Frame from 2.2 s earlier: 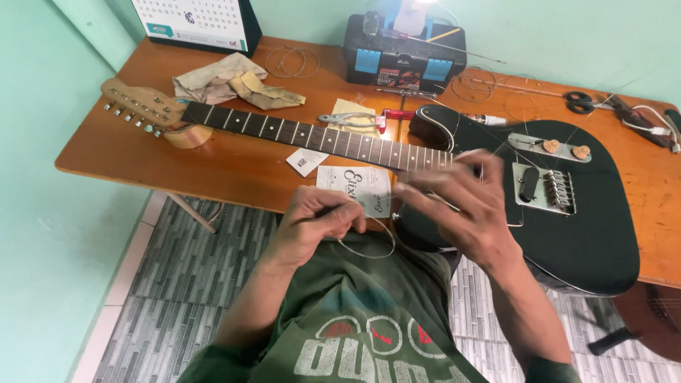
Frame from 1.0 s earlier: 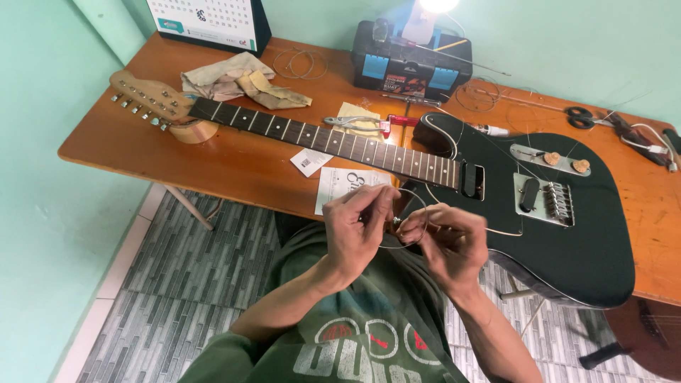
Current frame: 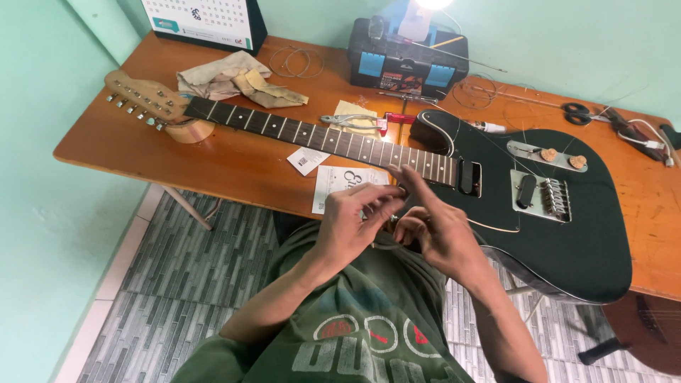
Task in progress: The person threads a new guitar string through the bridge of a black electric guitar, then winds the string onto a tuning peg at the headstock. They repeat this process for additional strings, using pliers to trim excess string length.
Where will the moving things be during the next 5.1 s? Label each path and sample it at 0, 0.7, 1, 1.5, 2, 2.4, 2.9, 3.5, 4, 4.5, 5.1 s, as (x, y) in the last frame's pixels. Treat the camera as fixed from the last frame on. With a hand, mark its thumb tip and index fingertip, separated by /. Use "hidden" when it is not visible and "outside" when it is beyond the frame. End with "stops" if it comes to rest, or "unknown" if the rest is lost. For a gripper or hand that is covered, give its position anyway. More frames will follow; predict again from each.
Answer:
coiled guitar string: (392, 213) (385, 224) (399, 228) (378, 234) (383, 216) (376, 226) (368, 219) (385, 227) (387, 227) (389, 237) (382, 227)
left hand: (401, 202)/(404, 200) (386, 201)/(392, 209) (382, 201)/(394, 201) (390, 209)/(400, 198) (376, 198)/(386, 191) (362, 199)/(390, 200) (364, 197)/(377, 193) (377, 210)/(378, 218) (377, 212)/(379, 219) (395, 222)/(399, 219) (382, 208)/(385, 205)
right hand: (404, 215)/(403, 160) (415, 209)/(397, 213) (427, 215)/(409, 190) (459, 194)/(404, 211) (391, 220)/(394, 178) (386, 217)/(377, 191) (406, 207)/(392, 178) (392, 215)/(392, 188) (386, 217)/(385, 180) (443, 200)/(378, 176) (409, 194)/(383, 187)

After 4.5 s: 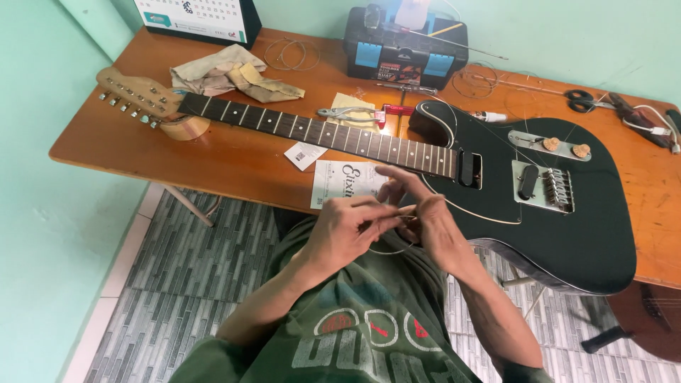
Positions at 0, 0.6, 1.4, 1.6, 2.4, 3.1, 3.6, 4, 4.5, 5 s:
coiled guitar string: (389, 231) (382, 220) (383, 235) (386, 235) (377, 226) (377, 218) (380, 221) (380, 222) (389, 222) (382, 215)
left hand: (395, 215)/(400, 211) (381, 201)/(385, 198) (381, 207)/(387, 206) (396, 211)/(398, 208) (372, 196)/(376, 197) (375, 195)/(383, 203) (378, 199)/(383, 196) (389, 208)/(390, 210) (377, 199)/(383, 203) (371, 199)/(377, 204)
right hand: (443, 192)/(377, 168) (409, 186)/(382, 179) (451, 174)/(392, 177) (424, 184)/(379, 193) (395, 203)/(388, 200) (395, 208)/(381, 190) (388, 209)/(385, 203) (392, 193)/(379, 206) (391, 203)/(410, 186) (382, 201)/(378, 184)

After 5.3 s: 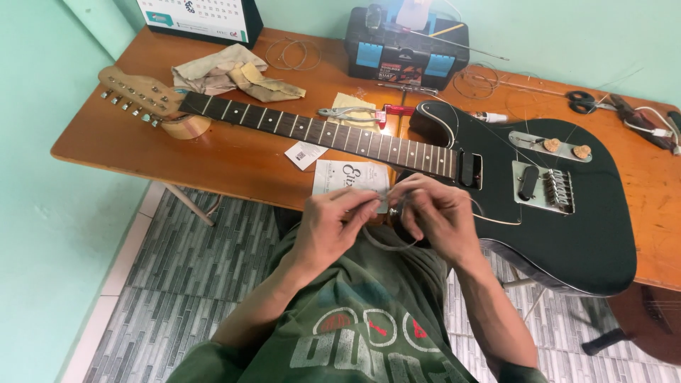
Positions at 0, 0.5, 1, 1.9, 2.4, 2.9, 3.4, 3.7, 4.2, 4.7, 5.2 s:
coiled guitar string: (389, 222) (390, 232) (385, 223) (383, 215) (376, 216) (389, 218) (378, 221) (377, 223) (390, 223) (388, 226) (383, 216)
left hand: (378, 200)/(381, 202) (389, 208)/(384, 218) (386, 206)/(375, 223) (374, 197)/(377, 198) (369, 189)/(377, 181) (378, 199)/(387, 190) (379, 194)/(381, 203) (382, 197)/(380, 216) (381, 199)/(384, 203) (378, 196)/(377, 198) (378, 194)/(371, 207)
right hand: (414, 189)/(387, 199) (390, 201)/(385, 193) (400, 185)/(384, 194) (407, 198)/(404, 196) (408, 221)/(389, 180) (412, 193)/(392, 191) (399, 199)/(398, 179) (397, 180)/(382, 180) (402, 191)/(386, 194) (388, 200)/(388, 182) (394, 184)/(381, 185)

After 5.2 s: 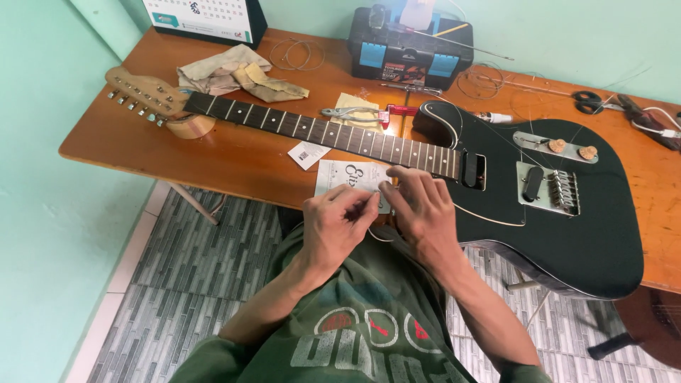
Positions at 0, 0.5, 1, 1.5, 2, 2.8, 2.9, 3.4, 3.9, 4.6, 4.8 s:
coiled guitar string: (385, 216) (391, 220) (385, 216) (374, 233) (371, 207) (392, 211) (394, 211) (396, 225) (390, 203) (376, 214) (399, 234)
left hand: (380, 194)/(373, 207) (384, 204)/(381, 206) (384, 198)/(388, 206) (382, 199)/(385, 211) (368, 187)/(372, 192) (395, 211)/(399, 208) (396, 212)/(400, 209) (375, 200)/(381, 205) (376, 195)/(380, 195) (365, 192)/(372, 191) (397, 205)/(405, 206)
right hand: (396, 184)/(383, 185) (404, 197)/(392, 189) (391, 203)/(390, 198) (394, 211)/(391, 210) (428, 192)/(424, 157) (397, 192)/(396, 169) (388, 193)/(391, 166) (426, 211)/(401, 217) (395, 199)/(424, 167) (400, 218)/(399, 235) (399, 257)/(402, 275)

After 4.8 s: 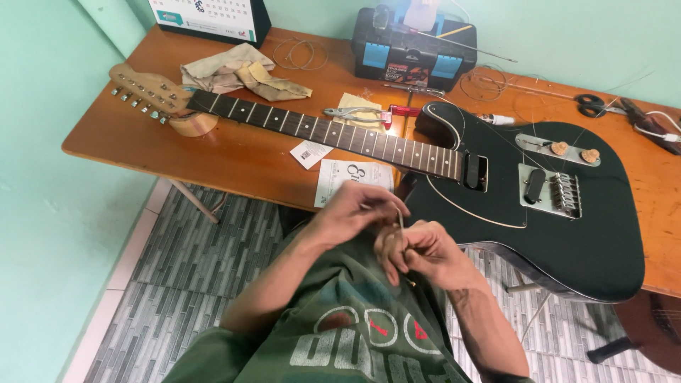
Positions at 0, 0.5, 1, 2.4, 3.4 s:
coiled guitar string: (401, 234) (397, 194) (394, 198) (386, 225) (381, 229)
left hand: (400, 205)/(407, 206) (378, 182)/(380, 187) (380, 187)/(383, 189) (386, 205)/(404, 206) (378, 200)/(387, 202)
right hand: (401, 257)/(404, 275) (482, 192)/(428, 189) (423, 192)/(421, 199) (407, 208)/(400, 209) (405, 235)/(400, 209)

